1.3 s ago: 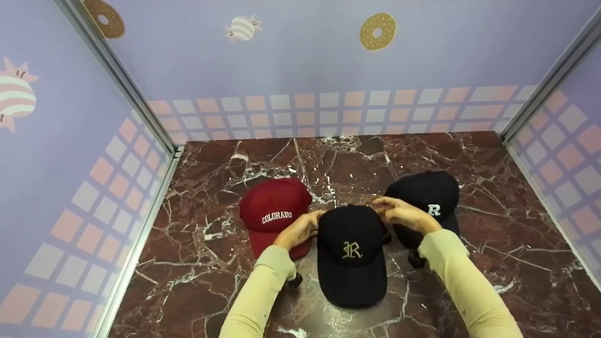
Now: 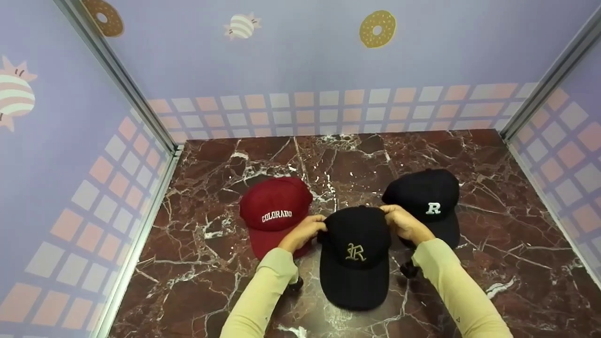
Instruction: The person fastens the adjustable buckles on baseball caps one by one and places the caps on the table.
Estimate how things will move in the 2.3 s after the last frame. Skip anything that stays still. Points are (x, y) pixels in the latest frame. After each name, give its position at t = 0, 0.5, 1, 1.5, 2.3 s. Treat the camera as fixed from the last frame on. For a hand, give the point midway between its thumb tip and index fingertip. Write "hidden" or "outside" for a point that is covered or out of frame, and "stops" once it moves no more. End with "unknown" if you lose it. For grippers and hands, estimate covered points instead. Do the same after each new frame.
black baseball cap with gold R: (355, 255) (350, 248) (348, 245) (348, 244) hidden
left hand: (324, 225) (317, 214) (317, 208) (317, 196) unknown
right hand: (378, 218) (375, 203) (369, 192) (377, 184) unknown

